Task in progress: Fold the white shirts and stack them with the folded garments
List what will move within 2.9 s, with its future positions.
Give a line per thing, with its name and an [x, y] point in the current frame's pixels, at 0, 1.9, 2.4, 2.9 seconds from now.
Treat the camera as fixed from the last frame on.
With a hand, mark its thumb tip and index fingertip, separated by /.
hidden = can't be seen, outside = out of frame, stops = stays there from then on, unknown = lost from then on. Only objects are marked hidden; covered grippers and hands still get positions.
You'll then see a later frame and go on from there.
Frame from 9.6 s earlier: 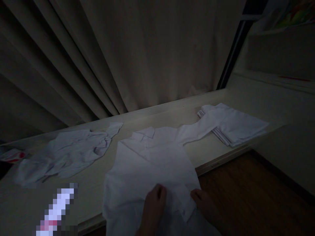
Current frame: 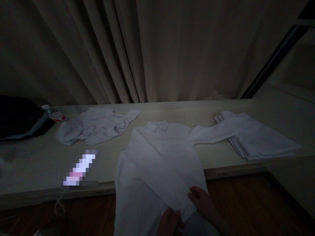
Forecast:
white long-sleeved collared shirt: [160, 174] [162, 151] [163, 146] [164, 146]
right hand: [190, 191]/[190, 191] [242, 124]/[243, 125] [242, 122]/[245, 123] unknown

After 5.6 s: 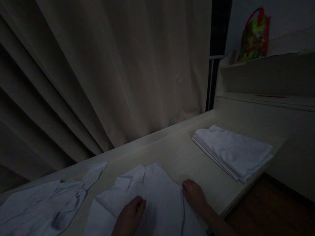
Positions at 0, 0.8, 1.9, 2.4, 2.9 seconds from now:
white long-sleeved collared shirt: [145, 223] [150, 211] [152, 213] outside outside
left hand: [145, 201]/[146, 208] [160, 162]/[159, 164] [167, 182]/[163, 187] unknown
right hand: [185, 189]/[183, 188] [190, 184]/[189, 187] [194, 199]/[192, 196] [190, 192]/[190, 188] [192, 200]/[187, 196]

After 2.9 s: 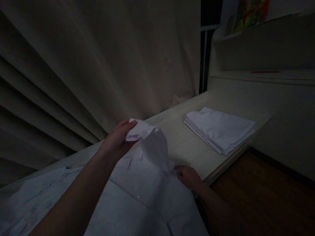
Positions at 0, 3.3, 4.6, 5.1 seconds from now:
white long-sleeved collared shirt: [145, 206] [145, 196] [143, 184] [145, 183]
left hand: [143, 119]/[139, 117] [120, 184]/[124, 186] [156, 145]/[157, 143] [158, 142]/[160, 143]
right hand: [178, 173]/[175, 170] [177, 164]/[177, 164] unknown

